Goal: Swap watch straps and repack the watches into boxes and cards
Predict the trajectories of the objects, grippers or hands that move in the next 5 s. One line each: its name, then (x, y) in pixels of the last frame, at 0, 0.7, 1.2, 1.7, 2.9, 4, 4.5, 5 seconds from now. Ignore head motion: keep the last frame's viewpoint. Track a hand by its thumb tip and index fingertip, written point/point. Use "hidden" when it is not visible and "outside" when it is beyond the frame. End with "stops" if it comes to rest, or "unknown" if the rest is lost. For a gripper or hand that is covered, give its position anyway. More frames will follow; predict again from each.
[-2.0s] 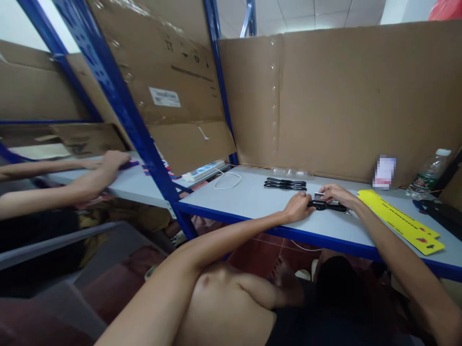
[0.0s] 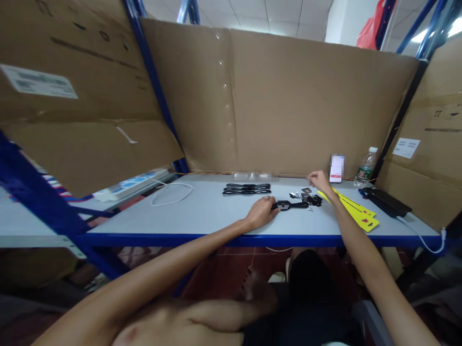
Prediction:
right hand: (308, 178)/(306, 180) (305, 190)/(302, 190) (313, 188)/(310, 187) stops

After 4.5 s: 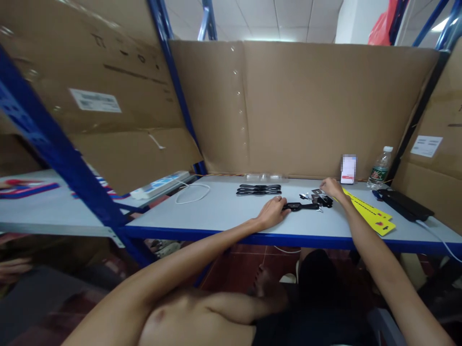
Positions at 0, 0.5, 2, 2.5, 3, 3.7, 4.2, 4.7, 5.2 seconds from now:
small black watch cover: hidden hidden (302, 196) (292, 198) (294, 205) stops

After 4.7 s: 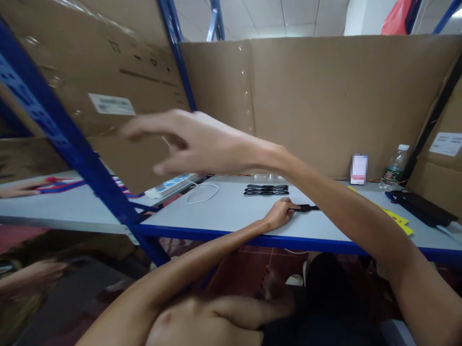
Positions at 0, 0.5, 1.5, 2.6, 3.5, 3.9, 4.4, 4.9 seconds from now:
right hand: (159, 147)/(119, 144) (305, 215)/(299, 206) (306, 215)/(301, 207) (330, 213)/(327, 211) (303, 208)/(302, 208) (304, 209)/(302, 210) (305, 209)/(301, 207) (308, 207)/(303, 207)

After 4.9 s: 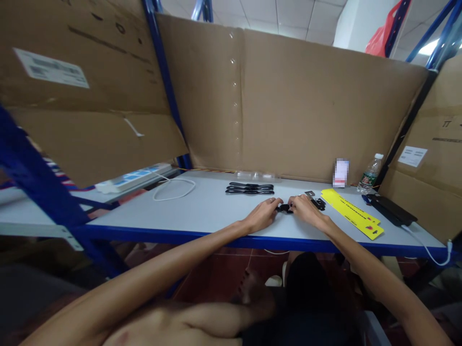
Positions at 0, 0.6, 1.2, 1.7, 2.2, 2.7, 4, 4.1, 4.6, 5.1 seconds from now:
right hand: (293, 207)/(288, 207) (290, 209)/(285, 210) (288, 211)/(286, 212) (287, 205)/(288, 208) (291, 201)/(286, 201) (232, 121)/(215, 105) (289, 206)/(289, 206) (286, 207)/(287, 208) (288, 206)/(284, 204) (296, 203)/(291, 201)

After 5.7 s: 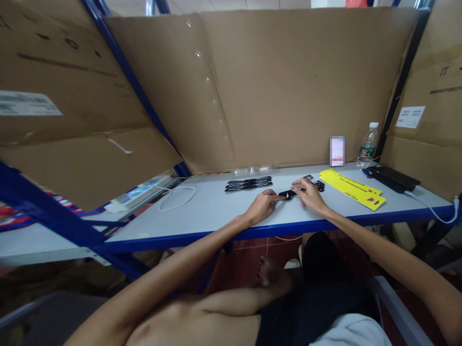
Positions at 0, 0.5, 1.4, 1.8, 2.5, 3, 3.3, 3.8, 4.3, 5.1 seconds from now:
left hand: (275, 201)/(286, 198) (275, 201)/(287, 198) (274, 200)/(286, 197) (274, 200)/(286, 197) (274, 200)/(286, 196) (274, 200)/(286, 196) (274, 200)/(285, 195) (279, 201)/(277, 197) (281, 201)/(275, 202) (280, 200)/(275, 203)

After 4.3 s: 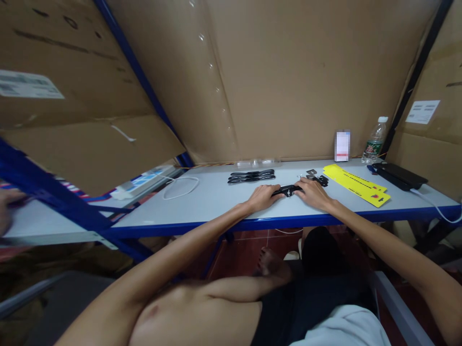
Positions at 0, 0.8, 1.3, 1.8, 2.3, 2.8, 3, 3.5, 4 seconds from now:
left hand: (283, 195)/(278, 195) (282, 194)/(277, 196) (283, 193)/(278, 196) (283, 193)/(278, 195) (282, 193)/(277, 195) (282, 193)/(278, 196) (281, 194)/(278, 194) (275, 190)/(276, 190) (277, 192)/(278, 185)
right hand: (295, 191)/(294, 188) (296, 191)/(292, 186) (294, 193)/(291, 184) (288, 195)/(290, 191) (286, 194)/(289, 190) (303, 190)/(303, 188) (303, 189)/(304, 187) (305, 188)/(306, 186) (306, 188)/(305, 182)

